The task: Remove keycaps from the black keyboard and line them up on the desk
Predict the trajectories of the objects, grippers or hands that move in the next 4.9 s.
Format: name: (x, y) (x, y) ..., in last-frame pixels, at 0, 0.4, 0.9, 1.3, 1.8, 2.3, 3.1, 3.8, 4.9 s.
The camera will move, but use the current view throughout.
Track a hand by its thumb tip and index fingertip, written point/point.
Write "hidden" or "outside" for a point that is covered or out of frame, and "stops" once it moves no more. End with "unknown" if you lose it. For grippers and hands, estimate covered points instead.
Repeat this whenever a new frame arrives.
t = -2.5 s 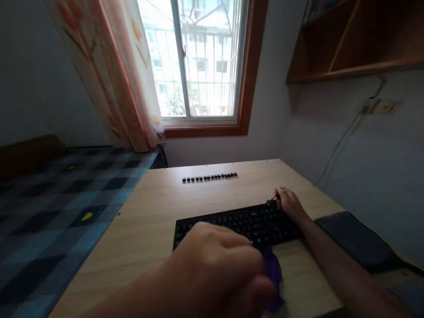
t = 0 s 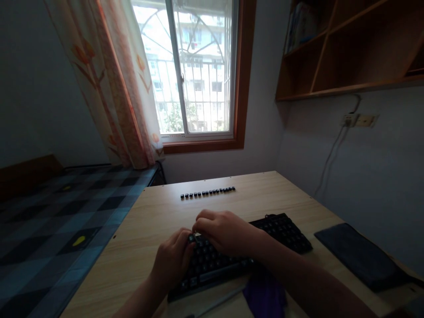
wire keycap puller: (197, 234) (196, 244) hidden hidden hidden hidden (188, 223) (186, 231) (200, 215)
black keycap: (191, 238) (216, 213) (233, 195) (242, 186) (237, 188) stops
left hand: (191, 241)/(193, 242) (193, 245)/(195, 246) (176, 231)/(179, 238) (164, 221)/(173, 231) (163, 221)/(173, 232) (165, 221)/(175, 231) (184, 235)/(182, 239) (185, 230)/(182, 240) (180, 223)/(183, 220)
right hand: (202, 233)/(196, 234) (203, 244)/(193, 244) (235, 194)/(232, 189) (242, 192)/(241, 189) (238, 193)/(236, 189) (243, 174)/(243, 180) (179, 232)/(180, 237) (176, 240)/(179, 248) (202, 205)/(200, 213)

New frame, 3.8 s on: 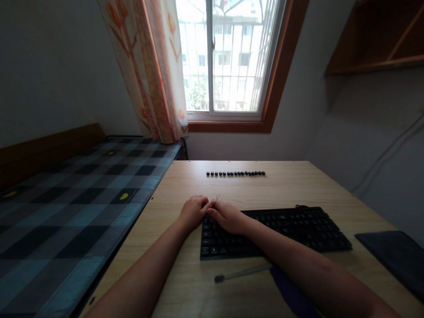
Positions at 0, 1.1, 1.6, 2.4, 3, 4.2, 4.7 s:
wire keycap puller: (215, 203) (227, 191) (227, 190) (249, 164) (297, 159) (298, 188) (294, 189)
black keycap: hidden (217, 197) (218, 197) (205, 189) (198, 186) (197, 174) (194, 175)
left hand: (211, 202)/(208, 210) (209, 195)/(210, 193) (218, 198)/(215, 197) (204, 187)/(200, 187) (198, 188)/(195, 183) (198, 176)/(198, 175) (195, 178)/(195, 174)
right hand: (207, 209)/(209, 216) (230, 182)/(228, 189) (230, 181)/(228, 187) (251, 153)/(250, 163) (302, 157)/(301, 160) (301, 179)/(296, 189) (297, 180)/(293, 189)

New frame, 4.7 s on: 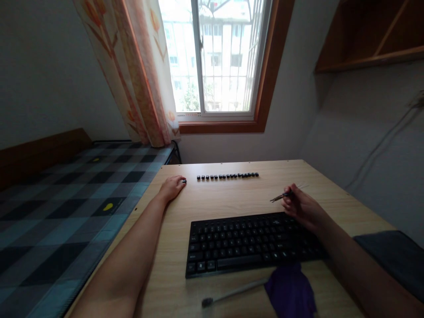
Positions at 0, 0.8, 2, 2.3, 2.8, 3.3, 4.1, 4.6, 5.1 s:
wire keycap puller: (288, 193) (210, 210) (222, 202) (222, 202) (224, 201) (223, 201) (221, 202) (221, 202) (222, 208)
black keycap: hidden hidden (207, 210) (208, 209) (196, 204) (195, 201) (188, 182) (188, 182) hidden
left hand: (185, 184)/(185, 180) (203, 201)/(206, 206) (207, 204)/(209, 205) (212, 205)/(211, 209) (199, 206)/(199, 200) (195, 204)/(197, 201) (189, 184)/(190, 182) (188, 185)/(189, 181) (193, 187)/(196, 184)
right hand: (290, 183)/(287, 193) (202, 214)/(205, 220) (224, 193)/(223, 200) (225, 193)/(224, 200) (227, 191)/(226, 200) (226, 192)/(225, 200) (223, 194)/(222, 202) (224, 194)/(222, 202) (213, 209)/(214, 221)

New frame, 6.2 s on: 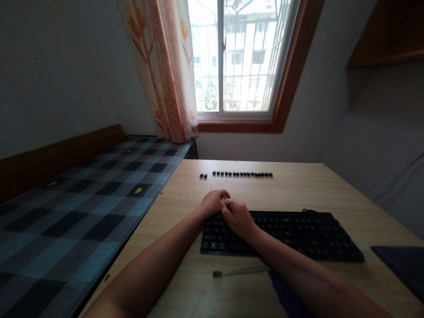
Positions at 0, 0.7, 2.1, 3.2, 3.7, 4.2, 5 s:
wire keycap puller: (227, 203) (236, 199) (235, 199) (235, 199) (235, 200) (234, 199) (229, 203)
black keycap: hidden (225, 205) (211, 176) stops
left hand: (228, 200)/(230, 199) (228, 206)/(226, 203) (211, 179)/(215, 176) (209, 177)/(213, 169) (209, 176)/(213, 169) (228, 188)/(232, 187) (230, 200)/(233, 200)
right hand: (224, 204)/(224, 213) (237, 189)/(235, 199) (235, 189)/(234, 199) (234, 189)/(233, 200) (234, 191)/(232, 201) (228, 199)/(228, 210) (222, 209)/(226, 219)

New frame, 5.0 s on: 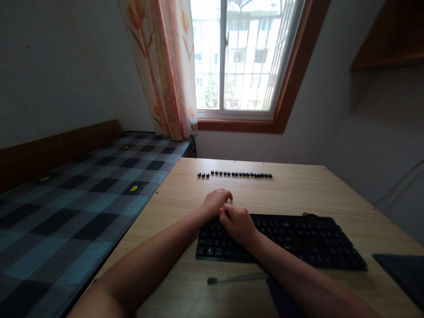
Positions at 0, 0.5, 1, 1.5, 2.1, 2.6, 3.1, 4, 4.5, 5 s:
wire keycap puller: (227, 206) (233, 205) (278, 208) (280, 213) (292, 208) (294, 211) stops
black keycap: hidden hidden (262, 203) (260, 206) (229, 186) (214, 176) stops
left hand: (228, 202)/(231, 201) (229, 199)/(231, 202) (231, 196)/(234, 196) (259, 210)/(265, 210) (224, 170)/(228, 172) (214, 177)/(216, 175) (212, 176)/(215, 174) stops
right hand: (220, 212)/(223, 223) (232, 195)/(228, 204) (277, 205)/(276, 212) (278, 217)/(274, 221) (291, 211)/(288, 216) (295, 213)/(291, 218) (298, 210)/(293, 215) (300, 210)/(295, 216) (298, 210)/(293, 216) (297, 210)/(291, 216)

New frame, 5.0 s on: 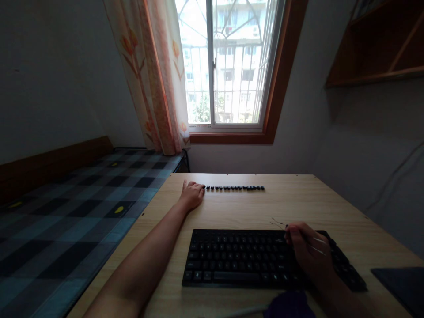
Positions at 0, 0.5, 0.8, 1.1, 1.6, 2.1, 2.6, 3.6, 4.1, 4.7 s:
wire keycap puller: (289, 228) (289, 228) (289, 227) (269, 217) (231, 228) (232, 221) (230, 228) (229, 221) stops
black keycap: hidden hidden hidden hidden hidden hidden hidden (218, 226) (216, 228) (204, 215)
left hand: (204, 190)/(207, 187) (204, 189)/(207, 186) (197, 177)/(201, 174) (214, 209)/(220, 211) (212, 227)/(222, 225) (211, 219)/(216, 218) (211, 218)/(216, 219) (218, 229)/(219, 224) (218, 229)/(220, 225) (203, 217)/(207, 216)
right hand: (290, 228)/(285, 234) (289, 228)/(285, 233) (291, 223)/(287, 231) (267, 224)/(268, 223) (224, 231)/(225, 238) (225, 222)/(226, 229) (223, 234)/(224, 238) (228, 220)/(228, 224) stops

